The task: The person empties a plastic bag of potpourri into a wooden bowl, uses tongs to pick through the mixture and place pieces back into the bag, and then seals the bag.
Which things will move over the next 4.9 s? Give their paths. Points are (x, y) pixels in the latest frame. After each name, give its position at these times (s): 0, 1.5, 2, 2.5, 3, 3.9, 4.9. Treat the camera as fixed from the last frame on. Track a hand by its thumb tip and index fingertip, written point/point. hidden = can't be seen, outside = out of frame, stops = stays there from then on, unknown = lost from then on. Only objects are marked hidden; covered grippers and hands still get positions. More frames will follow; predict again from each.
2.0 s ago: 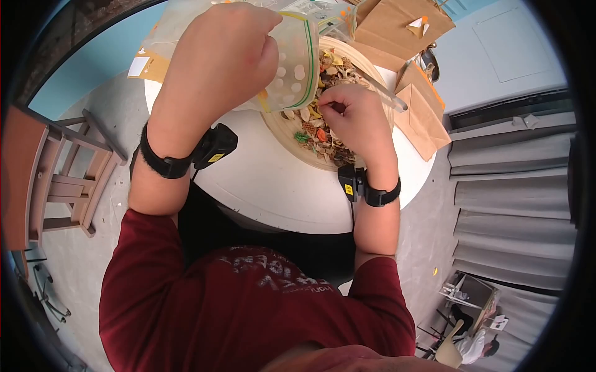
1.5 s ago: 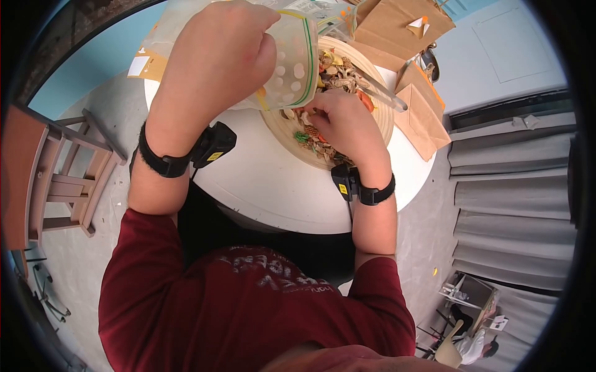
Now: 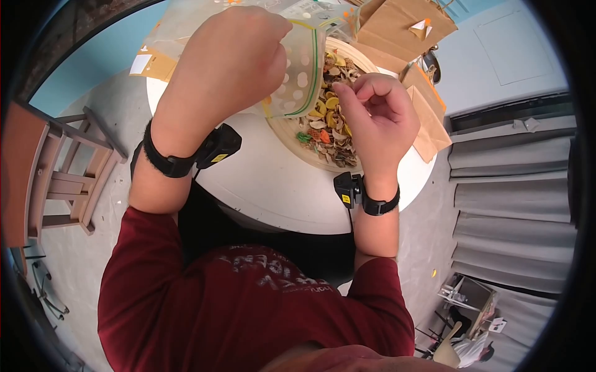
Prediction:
clear zip bag with green and yellow seal: (296, 73) (277, 57) (278, 58) (279, 60) (279, 61) (288, 65) (298, 73)
left hand: (270, 42)/(285, 27) (245, 21)/(262, 4) (248, 20)/(263, 5) (252, 23)/(267, 7) (250, 24)/(267, 9) (259, 29)/(276, 14) (271, 39)/(289, 23)
right hand: (337, 89)/(355, 95) (300, 123)/(293, 105) (302, 122)/(295, 108) (302, 121)/(295, 110) (311, 116)/(308, 106) (314, 135)/(311, 121) (323, 133)/(320, 124)

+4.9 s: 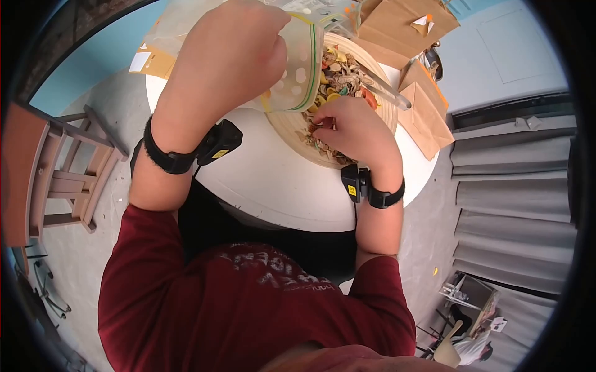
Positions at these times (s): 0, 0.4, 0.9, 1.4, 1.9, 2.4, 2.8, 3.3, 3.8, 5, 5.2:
clear zip bag with green and yellow seal: (296, 67) (293, 68) (296, 69) (287, 63) (287, 60) (289, 62) (297, 68) (307, 79) (287, 61) (298, 71) (290, 65)
small orange potpourri piece: hidden (324, 133) (324, 133) (324, 133) (324, 125) (333, 107) (341, 88) hidden hidden hidden hidden
left hand: (268, 33)/(286, 17) (267, 35)/(283, 19) (268, 35)/(285, 20) (258, 25)/(276, 10) (256, 22)/(273, 8) (260, 25)/(278, 10) (268, 36)/(285, 21) (277, 49)/(290, 34) (258, 25)/(277, 9) (270, 39)/(288, 22) (260, 30)/(279, 13)
right hand: (323, 129)/(320, 120) (333, 100)/(345, 96) (348, 87)/(346, 72) (342, 118)/(336, 110) (328, 126)/(328, 119) (327, 124)/(328, 118) (336, 94)/(345, 90) (334, 95)/(329, 78) (327, 124)/(327, 119) (356, 93)/(348, 76) (361, 123)/(354, 108)

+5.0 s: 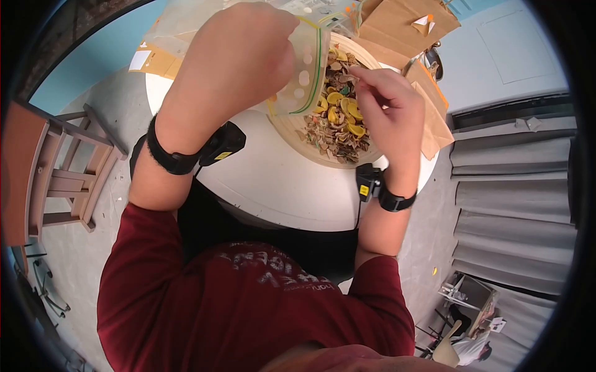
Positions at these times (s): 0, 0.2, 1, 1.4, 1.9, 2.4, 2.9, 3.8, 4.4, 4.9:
clear zip bag with green and yellow seal: (304, 71) (295, 65) (297, 65) (310, 78) (307, 99) (283, 57) (286, 61) (300, 68) (317, 92) (285, 57)
left hand: (276, 38)/(294, 21) (266, 28)/(285, 12) (271, 26)/(289, 12) (284, 47)/(298, 32) (288, 55)/(301, 41) (258, 13)/outside (266, 19)/(280, 9) (274, 32)/(291, 18) (297, 66)/(308, 52) (262, 16)/(276, 4)
right hand: (360, 94)/(353, 76) (364, 123)/(357, 108) (346, 129)/(347, 120) (350, 98)/(354, 91) (325, 89)/(325, 75) (360, 148)/(357, 134) (351, 149)/(354, 134) (341, 133)/(335, 121) (346, 115)/(345, 108) (344, 110)/(337, 98)

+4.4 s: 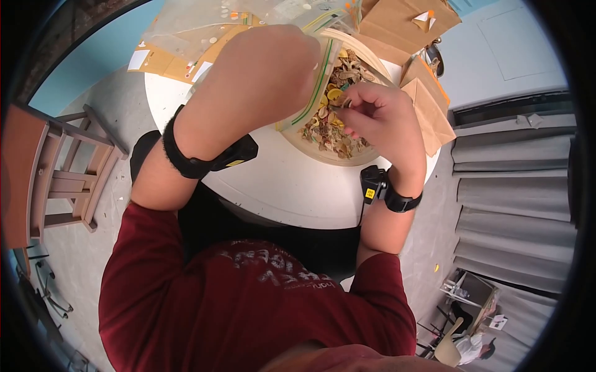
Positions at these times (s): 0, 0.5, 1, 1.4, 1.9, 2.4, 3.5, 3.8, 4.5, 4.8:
clear zip bag with green and yellow seal: (315, 88) (281, 54) (286, 57) (309, 77) (280, 56) (289, 61) (281, 56) (301, 71) (268, 39) (282, 51)
left hand: (294, 62)/(305, 48) (256, 13)/(270, 1) (258, 20)/(274, 6) (286, 46)/(299, 31) (254, 16)/(271, 2) (260, 27)/(278, 12) (248, 22)/(264, 5) (274, 40)/(292, 23) (227, 5)/outside (248, 15)/outside
right hand: (344, 111)/(343, 104) (343, 107)/(336, 94) (332, 112)/(335, 105) (343, 88)/(348, 88) (340, 112)/(336, 106) (345, 98)/(350, 98) (343, 97)/(348, 96) (360, 94)/(375, 98) (378, 89)/(372, 76) (361, 93)/(350, 76)

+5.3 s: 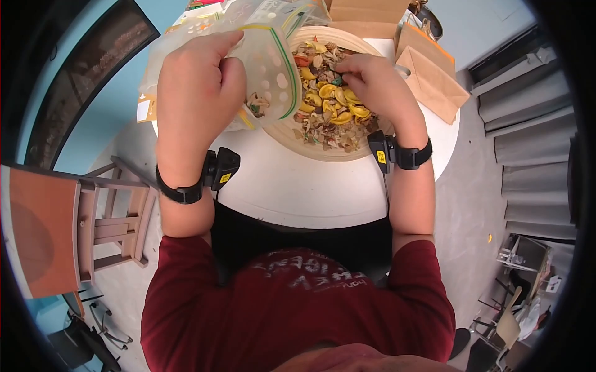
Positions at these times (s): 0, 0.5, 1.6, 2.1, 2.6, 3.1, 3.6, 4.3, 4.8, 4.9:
clear zip bag with green and yellow seal: (263, 79) (275, 85) (260, 77) (266, 82) (255, 78) (245, 75) (244, 73) (254, 74) stops
left hand: (226, 61)/(239, 38) (248, 67)/(259, 45) (224, 60)/(237, 38) (233, 61)/(249, 35) (222, 59)/(233, 38) (206, 57)/(217, 32) (205, 55)/(217, 30) (212, 57)/(224, 32) (215, 64)/(228, 37) (211, 64)/(225, 36)
right hand: (347, 76)/(341, 65) (344, 61)/(350, 58) (339, 102)/(331, 86) (336, 82)/(337, 74) (335, 80)/(323, 66) (334, 99)/(328, 92) (334, 100)/(330, 95) (337, 103)/(335, 95) (344, 103)/(330, 97) (344, 102)/(330, 98)

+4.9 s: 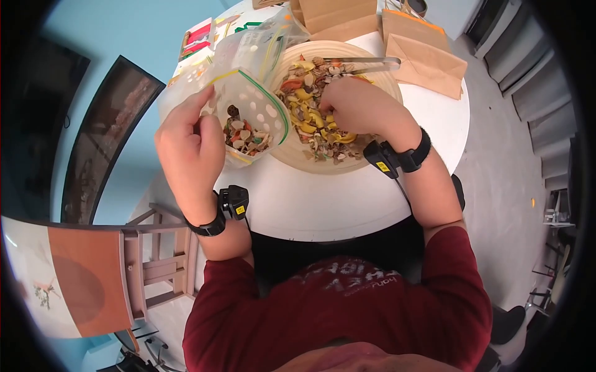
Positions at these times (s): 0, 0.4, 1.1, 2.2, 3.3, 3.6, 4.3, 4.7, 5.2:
clear zip bag with green and yellow seal: (247, 119) (226, 122) (187, 135) (216, 126) (216, 120) (226, 120) (215, 115) stops
left hand: (204, 119)/(208, 90) (185, 118)/(193, 91) (150, 129)/(156, 97) (177, 117)/(183, 93) (181, 115)/(188, 92) (190, 112)/(196, 91) (179, 108)/(181, 86) stops
right hand: (342, 113)/(329, 112) (337, 114)/(325, 114) (326, 117)/(320, 106) (257, 80)/(252, 67) (298, 99)/(296, 91) (244, 88)/(245, 80) (296, 125)/(278, 118) (295, 122)/(287, 111) (289, 96)/(289, 92)

